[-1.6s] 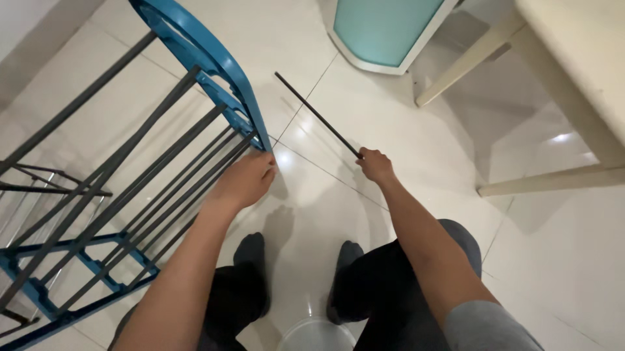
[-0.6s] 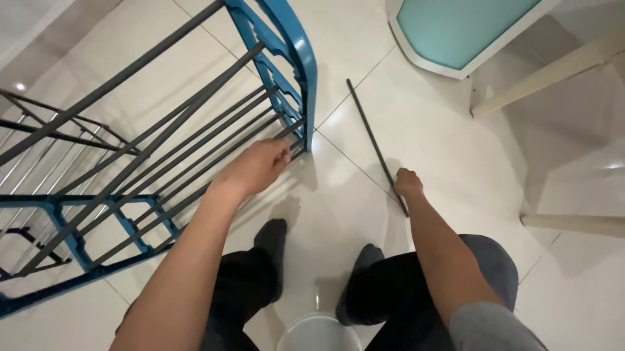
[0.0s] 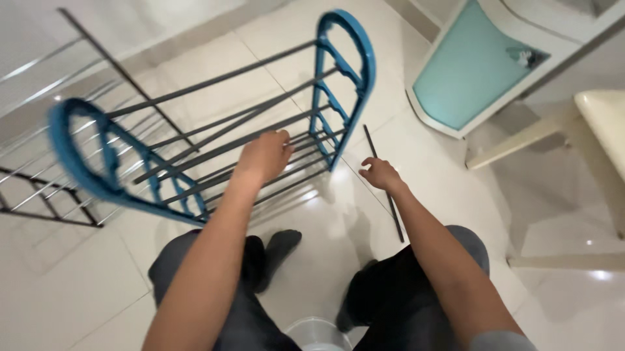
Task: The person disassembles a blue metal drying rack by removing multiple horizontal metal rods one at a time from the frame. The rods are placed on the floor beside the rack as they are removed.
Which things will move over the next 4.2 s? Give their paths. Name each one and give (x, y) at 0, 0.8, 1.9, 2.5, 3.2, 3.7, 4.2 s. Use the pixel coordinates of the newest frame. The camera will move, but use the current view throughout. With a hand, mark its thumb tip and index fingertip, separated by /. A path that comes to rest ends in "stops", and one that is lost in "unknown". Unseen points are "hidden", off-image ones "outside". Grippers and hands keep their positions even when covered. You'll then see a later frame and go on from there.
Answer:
dark gray metal rod: (234, 125) (237, 131) (221, 144) (229, 141) (225, 147) (242, 147) (244, 145)
left hand: (290, 149)/(285, 145) (265, 125)/(261, 103) (307, 93)/(303, 91) (310, 85)/(299, 101) (312, 85)/(299, 98) (326, 93)/(318, 84) (332, 77)/(325, 83)
right hand: (361, 173)/(364, 166) (335, 115)/(339, 109) (349, 86)/(348, 77) (351, 76)/(347, 75) stops

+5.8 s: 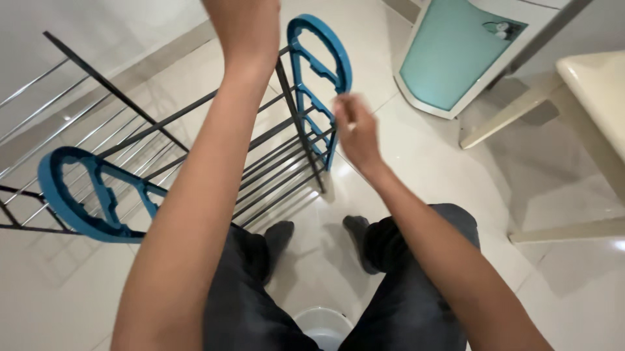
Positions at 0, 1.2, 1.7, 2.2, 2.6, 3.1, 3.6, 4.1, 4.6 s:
dark gray metal rod: (293, 109) (421, 112) (401, 158) (397, 160) (393, 166) (383, 160) (360, 159) stops
left hand: outside/(259, 3) (399, 135)/(392, 126) (375, 155)/(367, 149) (351, 154)/(345, 149) (332, 160)/(326, 154) (284, 172)/(276, 168) (245, 162)/(230, 156) (213, 171)/(184, 159) (128, 137)/(117, 149)
right hand: (335, 110)/(337, 103) (432, 185)/(429, 182) (411, 200)/(412, 195) (408, 202)/(410, 196) (405, 198)/(403, 191) (392, 190)/(392, 182) (352, 166)/(354, 157) (301, 150)/(300, 137) (297, 132)/(297, 124)

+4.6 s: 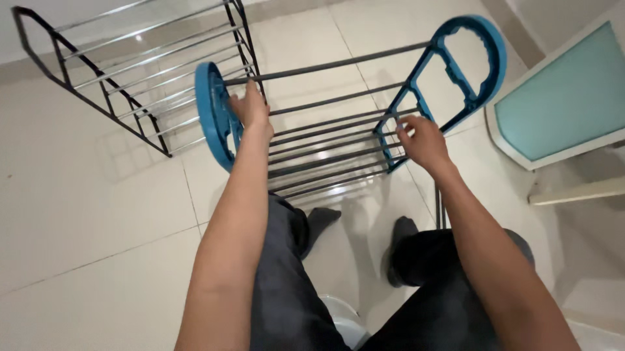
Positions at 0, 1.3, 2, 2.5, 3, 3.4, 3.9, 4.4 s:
blue drying rack: (327, 122) (334, 127) (333, 128) (329, 127) (337, 134) (341, 143) stops
dark gray metal rod: (330, 65) (330, 65) (330, 65) (330, 65) (345, 75) (349, 88) stops
left hand: (253, 87)/(236, 95) (232, 104)/(191, 70) (202, 80)/(214, 74) (233, 91)/(232, 96) (234, 103)/(237, 105) (218, 95)/(227, 109) (215, 94)/(223, 108) (217, 92)/(222, 106)
right hand: (398, 132)/(398, 125) (315, 101)/(314, 86) (287, 101)/(279, 81) (278, 107)/(267, 79) (247, 98)/(245, 84) (240, 93)/(241, 91) (234, 94)/(241, 91) (233, 95)/(249, 98)

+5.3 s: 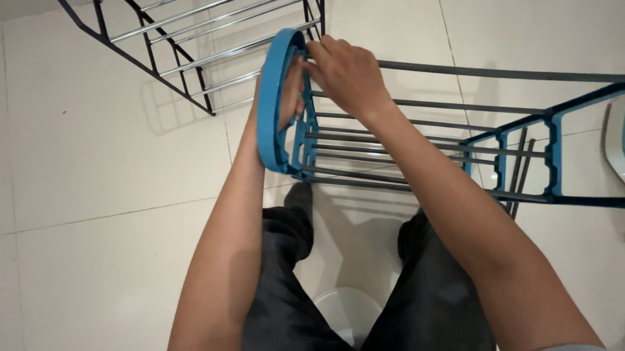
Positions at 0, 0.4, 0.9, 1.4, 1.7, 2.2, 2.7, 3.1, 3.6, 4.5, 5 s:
blue drying rack: (420, 132) (421, 134) (419, 135) (421, 138) (424, 136) (417, 135) (418, 125) (429, 109) (448, 88) (434, 75) (427, 87)
dark gray metal rod: (464, 71) (458, 74) (457, 74) (461, 73) (465, 65) (454, 72) (442, 61) (449, 36) (471, 12) (435, 27) (416, 63)
left hand: (300, 55)/(303, 74) (303, 57)/(307, 72) (304, 58)/(307, 76) (301, 59)/(303, 82) (296, 57)/(300, 85) (291, 52)/(295, 79) (293, 65)/(291, 69) (237, 44)/(243, 44) (439, 53)/(441, 42) (534, 42)/(558, 14) (555, 37)/(534, 42)
right hand: (309, 62)/(317, 53) (308, 59)/(322, 62) (308, 60)/(323, 60) (307, 63)/(320, 58) (304, 66)/(336, 66) (342, 70)/(356, 68) (400, 75)/(403, 60) (468, 63)/(479, 37) (549, 65)/(584, 38) (593, 38)/outside (603, 27)/(603, 36)

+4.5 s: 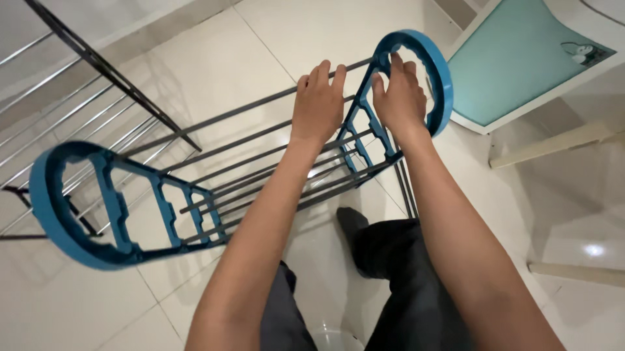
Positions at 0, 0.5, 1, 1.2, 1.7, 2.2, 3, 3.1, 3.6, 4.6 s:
blue drying rack: (259, 161) (260, 177) (257, 176) (257, 178) (260, 176) (258, 173) (257, 166) stops
dark gray metal rod: (244, 108) (248, 139) (247, 143) (251, 140) (253, 150) (257, 146) (261, 73) (230, 65) (216, 106) (551, 155)
left hand: (335, 93)/(339, 68) (349, 82)/(338, 89) (344, 83)/(336, 87) (337, 91)/(336, 86) (334, 98)/(335, 90) (322, 98)/(323, 96) (280, 76)/(256, 51) (254, 80)/(224, 56) (171, 79)/(156, 62) (525, 186)/(535, 163)
right hand: (375, 78)/(394, 55) (377, 68)/(382, 72) (375, 66)/(380, 70) (376, 65)/(382, 68) (376, 65)/(380, 69) (382, 61)/(390, 63) (338, 120)/(335, 101) (322, 155)/(315, 128) (336, 174)/(343, 154) (471, 200)/(466, 195)

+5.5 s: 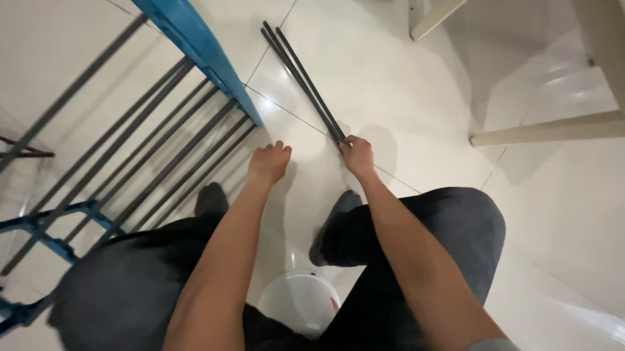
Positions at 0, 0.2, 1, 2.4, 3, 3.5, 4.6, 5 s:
dark gray metal rod: (302, 86) (302, 86) (302, 86) (303, 83) (309, 86) (303, 82) (284, 164) (284, 164)
dark gray metal rod: (312, 88) (312, 88) (317, 78) (315, 83) (318, 86) (313, 79) (291, 167) (291, 167)
dark gray metal rod: (304, 85) (303, 79) (307, 79) (308, 84) (314, 86) (307, 81) (288, 165) (288, 165)
left hand: (279, 161)/(283, 157) (286, 165)/(287, 160) (332, 139)/(319, 126) (336, 143)/(331, 122) (338, 146)/(331, 124) (328, 147)/(322, 127) (95, 270)/(86, 245) (55, 326)/(39, 303)
right hand: (341, 143)/(344, 141) (335, 149)/(341, 146) (343, 146)/(347, 145) (346, 148)/(349, 132) (343, 149)/(344, 129) (336, 146)/(340, 123) (196, 187)/(195, 169) (159, 195)/(174, 161)

